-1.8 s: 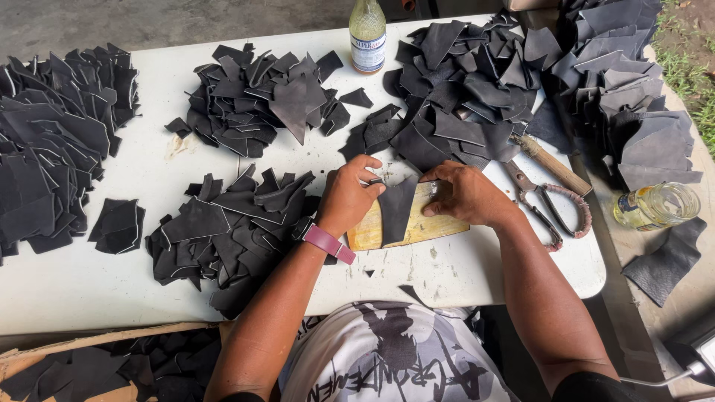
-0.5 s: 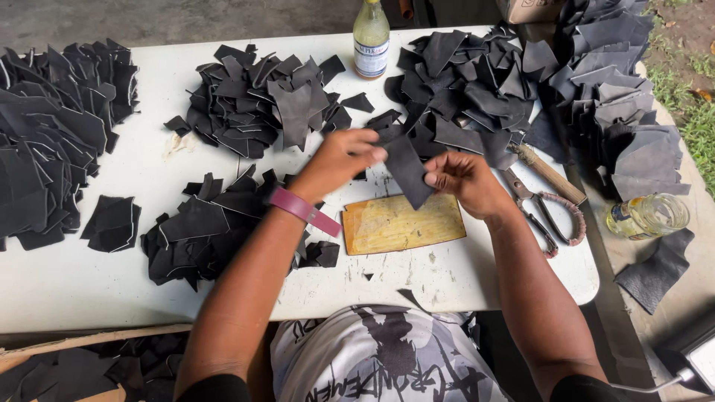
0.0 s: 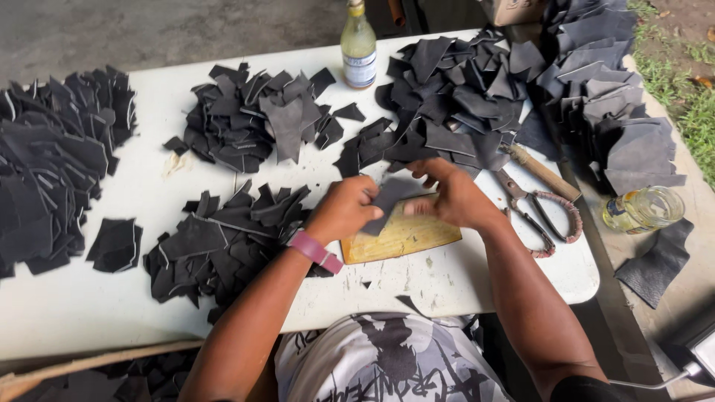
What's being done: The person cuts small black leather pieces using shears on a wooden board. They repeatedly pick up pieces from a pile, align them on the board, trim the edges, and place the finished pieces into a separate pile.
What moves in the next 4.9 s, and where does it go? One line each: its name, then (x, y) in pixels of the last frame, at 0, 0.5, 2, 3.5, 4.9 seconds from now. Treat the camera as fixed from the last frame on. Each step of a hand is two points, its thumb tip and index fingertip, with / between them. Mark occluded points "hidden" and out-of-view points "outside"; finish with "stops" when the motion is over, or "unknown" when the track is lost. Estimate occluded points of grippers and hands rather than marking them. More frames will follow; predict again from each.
yellow wooden template board: (402, 233) (413, 231) (403, 218) (399, 208) (396, 221)
oblong black leather piece: (390, 201) (395, 226) hidden hidden hidden
left hand: (378, 213)/(375, 196) (386, 231)/(377, 225) (379, 206)/(373, 202) (370, 218)/(362, 215) (382, 184)/(382, 184)
right hand: (409, 213)/(413, 172) (414, 214)/(408, 189) (423, 229)/(416, 188) (413, 204)/(412, 171) (409, 203)/(404, 189)

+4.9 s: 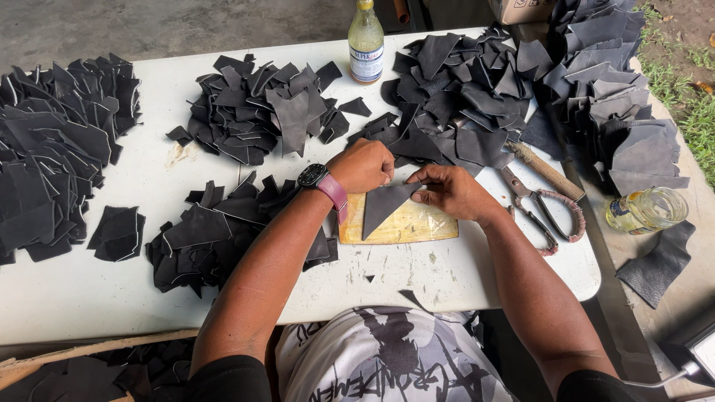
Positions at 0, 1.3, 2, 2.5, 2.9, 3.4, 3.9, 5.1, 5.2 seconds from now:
yellow wooden template board: (399, 217) (409, 219) (411, 226) (418, 224) stops
triangular black leather piece: (384, 204) (314, 119) stops
narrow pointed black leather piece: hidden (409, 145) (397, 202) (317, 229) hidden hidden hidden hidden hidden
black leather strip: hidden hidden hidden (413, 128) (396, 150) (312, 240) stops
small black leather piece: hidden hidden hidden hidden hidden (404, 133) (386, 152) (319, 216) (319, 216)
left hand: (387, 179)/(387, 179) (386, 150)/(380, 121) (389, 188)/(384, 189) (350, 175)/(337, 160) (396, 162)/(390, 156) (350, 185)/(333, 163) (378, 153)/(384, 151) (300, 103)/(287, 83) (317, 121)/(309, 105)
right hand: (413, 199)/(408, 185) (434, 153)/(435, 149) (430, 217)/(430, 197) (410, 144)/(412, 110) (421, 145)/(418, 118) (408, 149)/(407, 121) (401, 149)/(395, 136) (359, 161)/(360, 147) (360, 159)/(356, 145)

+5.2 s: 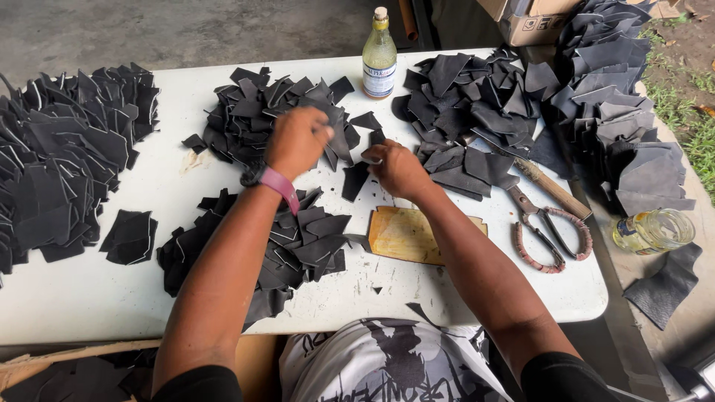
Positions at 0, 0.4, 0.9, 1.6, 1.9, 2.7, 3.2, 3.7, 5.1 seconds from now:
yellow wooden template board: (426, 237) (426, 237) (426, 237) (424, 240) (426, 253) stops
triangular black leather piece: hidden hidden (418, 178) (416, 226) (390, 237) (350, 251) (350, 251) (350, 251) hidden
wide black leather piece: hidden hidden hidden hidden hidden (403, 161) (344, 146) stops
angular black leather piece: hidden hidden hidden hidden hidden hidden hidden (391, 138) (370, 127)
left hand: (330, 133)/(323, 117) (407, 182)/(402, 168) (407, 173)/(404, 136) (415, 202)/(411, 183) (393, 224)/(397, 206) (388, 147)/(385, 131) (415, 167)/(406, 145) (381, 139)/(381, 120) (400, 232)/(405, 209)
right hand: (370, 171)/(366, 158) (451, 190)/(452, 161) (435, 151)/(439, 149) (439, 237)/(438, 209) (442, 216)/(440, 209) (435, 154)/(430, 144) (451, 182)/(442, 147) (446, 154)/(444, 134) (438, 238)/(441, 217)

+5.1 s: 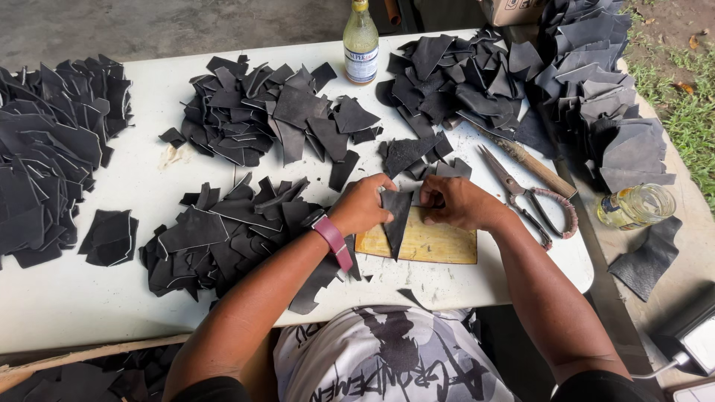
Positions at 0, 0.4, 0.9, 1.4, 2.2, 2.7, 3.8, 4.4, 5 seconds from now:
yellow wooden template board: (417, 236) (421, 229) (421, 229) (421, 229) (421, 229) (421, 229) (421, 229) (425, 240) (426, 246)
narrow triangular black leather piece: (397, 216) (350, 252) stops
textured triangular black leather piece: hidden hidden (392, 144) (400, 154) (405, 216) (409, 218) (414, 229) (415, 234) (418, 242)
notched black leather piece: hidden hidden hidden hidden (468, 137) (424, 149) stops
left hand: (388, 220)/(393, 196) (360, 191)/(356, 163) (372, 150)/(376, 130) (390, 132)/(395, 126) (407, 202)/(409, 191) (415, 204)/(412, 194) (406, 219)/(419, 202) (403, 219)/(415, 206) (411, 231)/(412, 213)
right hand: (426, 223)/(428, 203) (427, 145)/(416, 131) (395, 158)/(396, 132) (415, 141)/(409, 135) (474, 112)/(442, 120) (456, 127)/(439, 118) (439, 159)/(433, 129) stops

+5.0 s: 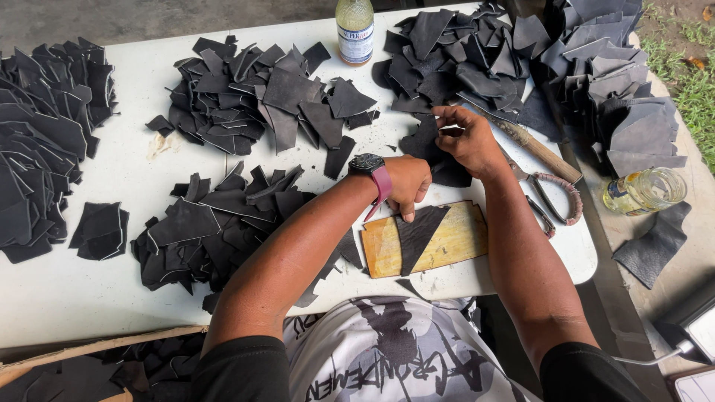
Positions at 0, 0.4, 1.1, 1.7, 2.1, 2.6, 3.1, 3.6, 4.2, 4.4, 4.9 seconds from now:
yellow wooden template board: (425, 239) (427, 243) (415, 209) (418, 206) (419, 209) (413, 204) (424, 212) stops
textured triangular black leather piece: (417, 232) (418, 235) (405, 195) (408, 193) (407, 197) (404, 192) (306, 77) (324, 97) stops
notched black leather piece: (421, 140) (421, 140) (421, 140) (421, 140) (421, 140) (421, 140) (421, 140) (431, 146) (420, 189) (412, 186) (425, 137)
left hand: (409, 221)/(411, 203) (411, 242)/(402, 222) (399, 187)/(396, 175) (396, 175)/(392, 176) (389, 189)/(385, 180) (384, 182)/(391, 159) (312, 79)/(302, 57) (415, 153)/(415, 127) (402, 204)/(403, 199) (392, 193)/(388, 192) (416, 167)/(414, 145)
right hand: (439, 145)/(433, 115) (444, 158)/(448, 127) (436, 193)/(437, 174) (437, 182)/(442, 177) (430, 191)/(439, 174) (425, 190)/(444, 152) (433, 170)/(445, 155) (435, 145)/(427, 142) (428, 153)/(427, 136) (433, 157)/(430, 142) (439, 172)/(443, 144)

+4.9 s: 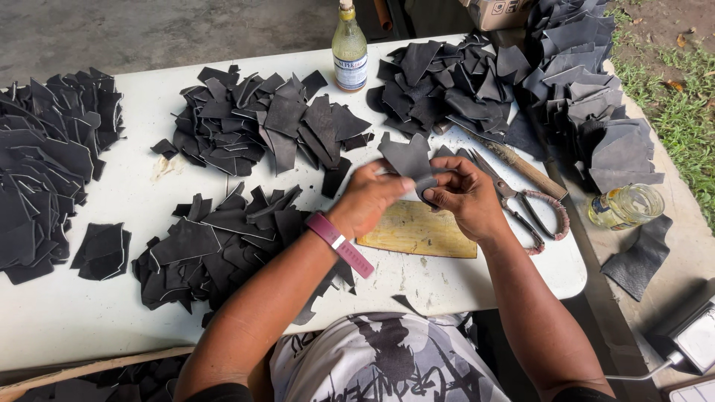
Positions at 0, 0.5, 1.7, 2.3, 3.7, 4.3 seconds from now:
notched black leather piece: (409, 160) (413, 168) (401, 223) (403, 234) hidden hidden
dark grey leather piece: (448, 164) (448, 164) (448, 164) (448, 164) (375, 146) (315, 135)
left hand: (408, 186)/(406, 166) (404, 191)/(394, 161) (388, 225)/(387, 221) (387, 247)/(382, 224) (381, 149)/(366, 131) (400, 179)/(396, 161)
right hand: (430, 191)/(433, 165) (433, 214)/(436, 181) (417, 192)/(406, 172) (394, 204)/(386, 184) (394, 137)/(392, 128) (409, 168)/(408, 165)

